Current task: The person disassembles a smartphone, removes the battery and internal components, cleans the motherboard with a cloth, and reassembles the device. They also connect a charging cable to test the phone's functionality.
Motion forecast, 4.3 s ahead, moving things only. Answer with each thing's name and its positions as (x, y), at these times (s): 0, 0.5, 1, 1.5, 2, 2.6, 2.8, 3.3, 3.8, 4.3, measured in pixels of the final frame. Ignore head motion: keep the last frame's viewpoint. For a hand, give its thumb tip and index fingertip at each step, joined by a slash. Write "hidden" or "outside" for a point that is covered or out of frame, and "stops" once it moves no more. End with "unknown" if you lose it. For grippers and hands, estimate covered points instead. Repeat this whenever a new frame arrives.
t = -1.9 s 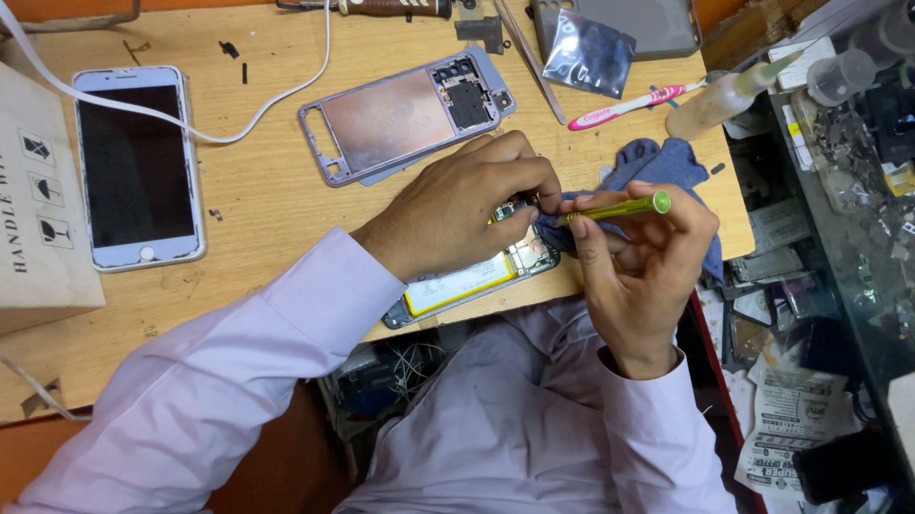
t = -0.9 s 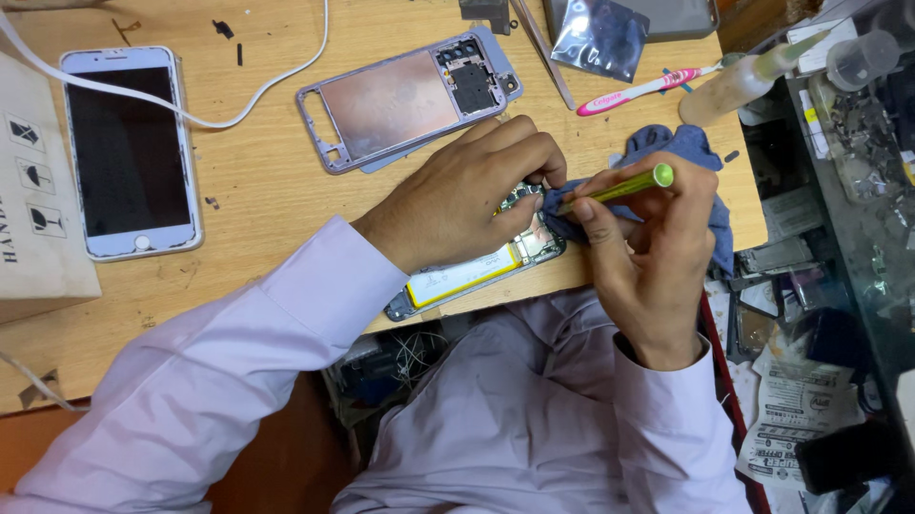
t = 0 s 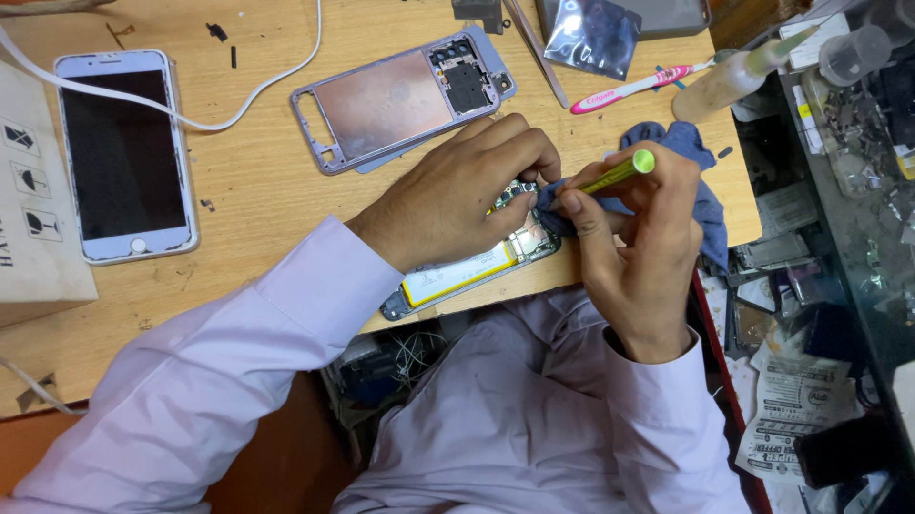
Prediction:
blue cloth: (668, 154) (669, 158) (669, 156) (670, 156) (673, 159) (682, 162) (682, 165) (697, 170) (712, 188) (712, 191)

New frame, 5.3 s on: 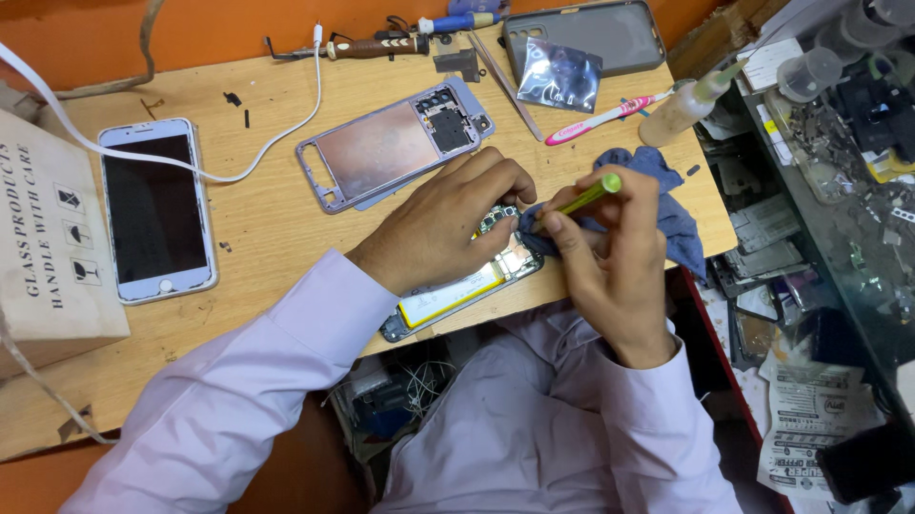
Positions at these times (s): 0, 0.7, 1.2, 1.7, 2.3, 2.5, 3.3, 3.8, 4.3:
opened smartphone with yellow-edged battery: (462, 287) (460, 287) (489, 259) (493, 253) (502, 212) (513, 216) (525, 263) (527, 264) (513, 275)
green precision screwdriver: (579, 201) (586, 256) hidden hidden (622, 209) (630, 201) (659, 253) (633, 235) (634, 248)
blue cloth: (658, 200) (620, 212) (817, 305) (582, 88) (540, 57) stops
left hand: (511, 229)/(520, 198) (512, 225)/(516, 192) (525, 294)/(498, 195) (522, 279)/(500, 173) (550, 215)/(521, 117) (539, 186)/(522, 123) (557, 238)/(556, 218) (534, 191)/(548, 183) (537, 213)/(527, 209)
right hand: (556, 213)/(593, 177) (576, 257)/(579, 242) outside outside/(789, 7) (571, 208)/(573, 182) (590, 213)/(576, 193) (625, 255)/(591, 248) (610, 230)/(578, 234) (592, 233)/(579, 229)

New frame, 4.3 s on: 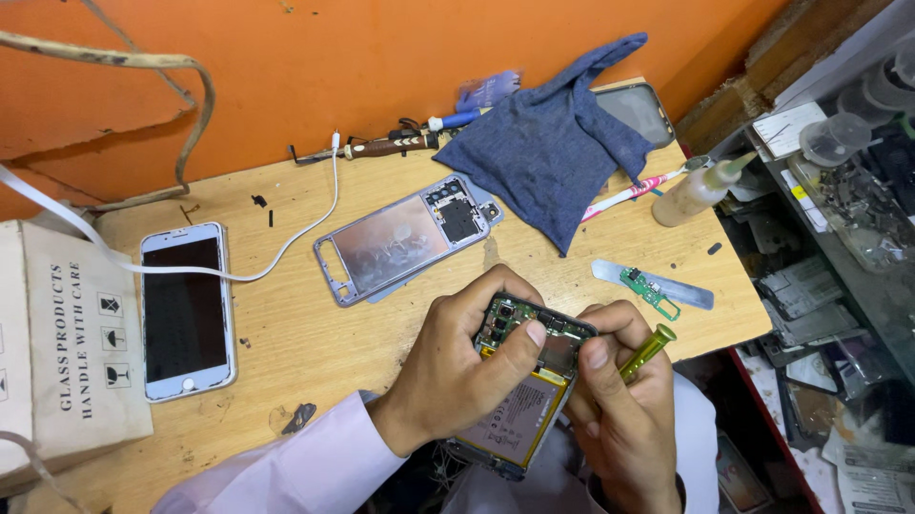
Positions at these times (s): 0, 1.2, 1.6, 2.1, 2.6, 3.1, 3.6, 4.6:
opened smartphone with yellow-edged battery: (520, 385) (511, 394) (504, 401) (495, 383) (537, 376) (591, 368) (583, 386) (512, 284)
green precision screwdriver: (642, 354) (636, 386) (628, 403) (577, 405) (563, 365) hidden hidden (597, 212)
left hand: (538, 330)/(530, 320) (533, 323)/(517, 335) (527, 338)/(507, 344) (502, 316)/(484, 323) (479, 292)/(493, 294) (532, 331)/(538, 288) (528, 347)/(538, 309) (492, 254)/(499, 230)
right hand: (598, 339)/(586, 332) (581, 353)/(577, 342) (573, 364)/(577, 357) (520, 376)/(532, 367) (562, 341)/(530, 324) (587, 347)/(532, 395) (596, 323)/(537, 413) (603, 206)/(605, 166)

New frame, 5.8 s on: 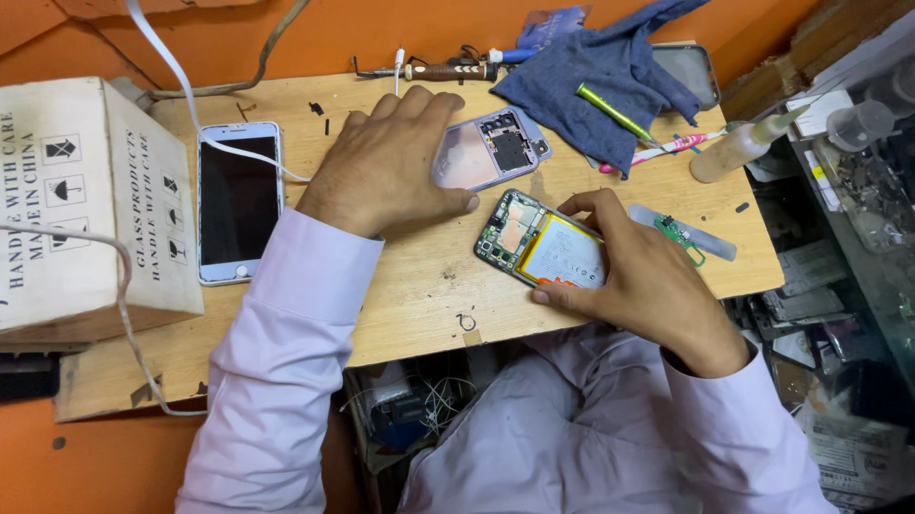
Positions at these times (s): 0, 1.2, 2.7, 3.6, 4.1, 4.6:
opened smartphone with yellow-edged battery: (555, 248) (549, 268) (551, 257) (535, 254) (536, 254) (564, 203)
lavender phone midframe with metal plate: (469, 154) (579, 132) (551, 254) (536, 250) (537, 251) (566, 199)
left hand: (466, 204)/(450, 104) (553, 161)/(526, 58) (495, 260)/(509, 196) (470, 296)/(504, 210) (472, 282)/(527, 190) (537, 165)/(550, 116)
right hand: (538, 296)/(569, 212) (610, 163)/(588, 133) (580, 322)/(543, 240) (537, 291)/(537, 206) (529, 301)/(540, 202) (525, 244)/(599, 154)

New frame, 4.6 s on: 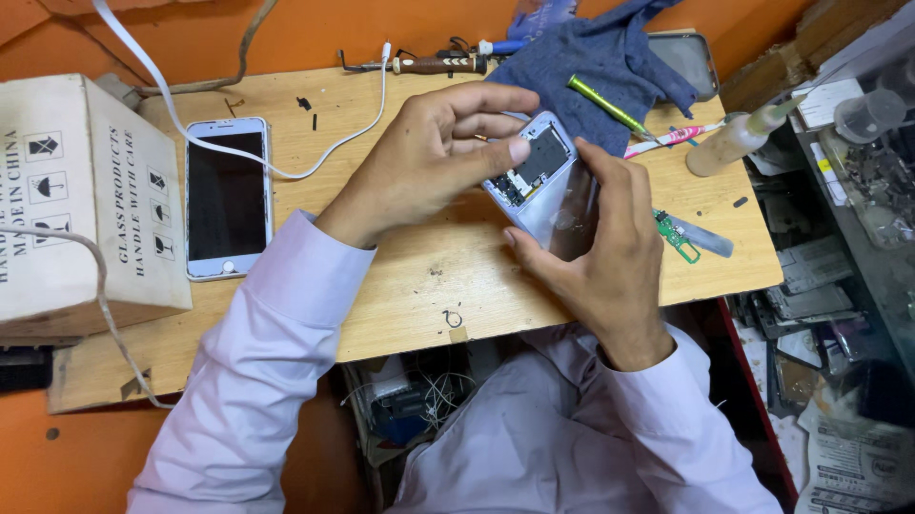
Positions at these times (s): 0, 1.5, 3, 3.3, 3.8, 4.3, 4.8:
opened smartphone with yellow-edged battery: (550, 193) (576, 201) (605, 204) (587, 197) (578, 192) (599, 187) (599, 192)
lavender phone midframe with metal plate: (549, 188) (573, 197) (605, 200) (587, 195) (578, 189) (599, 180) (599, 187)
left hand: (522, 154)/(536, 102) (523, 152)/(537, 155) (557, 208)/(567, 175) (552, 203)/(565, 172) (548, 215)/(563, 156) (513, 174)/(541, 92) (525, 182)/(543, 141)
right hand: (513, 235)/(586, 141) (579, 128)/(569, 129) (588, 238)/(585, 176) (592, 216)/(603, 176) (596, 219)/(607, 184) (610, 196)/(598, 185) (585, 222)/(564, 208)

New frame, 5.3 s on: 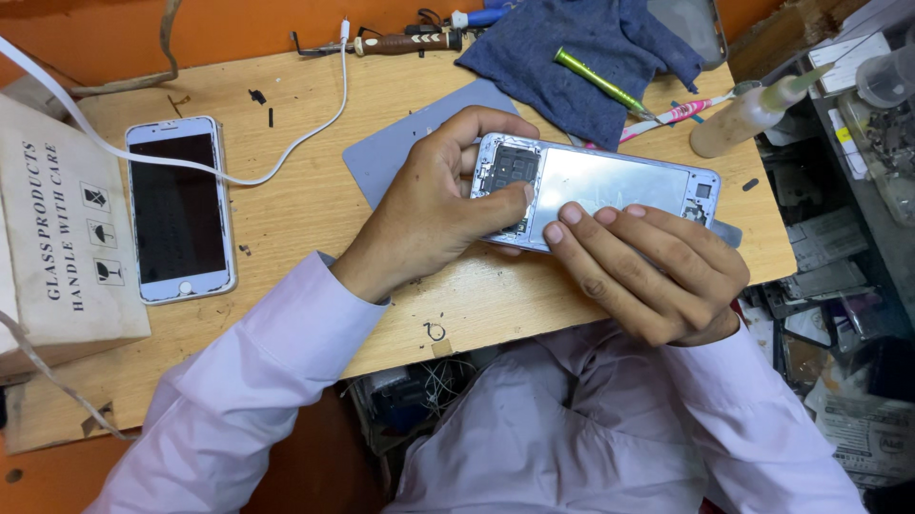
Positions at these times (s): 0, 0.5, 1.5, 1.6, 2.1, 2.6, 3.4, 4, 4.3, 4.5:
opened smartphone with yellow-edged battery: (592, 198) (588, 194) (613, 215) (615, 218) (629, 243) (665, 304) (631, 316) (632, 297) (631, 287) (635, 288)
lavender phone midframe with metal plate: (592, 193) (588, 190) (611, 203) (613, 206) (627, 230) (666, 298) (631, 311) (632, 294) (631, 283) (636, 285)
left hand: (526, 197)/(532, 139) (527, 188)/(533, 137) (570, 225)/(590, 204) (566, 225)/(596, 204) (595, 258)/(607, 208) (611, 309)/(637, 246) (619, 334)/(641, 286) (625, 316)/(622, 275) (622, 310)/(623, 247) (627, 310)/(619, 253)
right hand: (577, 236)/(552, 221) (580, 225)/(558, 211) (607, 217)/(634, 198) (614, 222)/(642, 200) (649, 243)/(676, 222) (687, 300)/(730, 266) (642, 310)/(682, 284) (619, 293)/(666, 277) (632, 292)/(678, 264) (637, 291)/(677, 259)

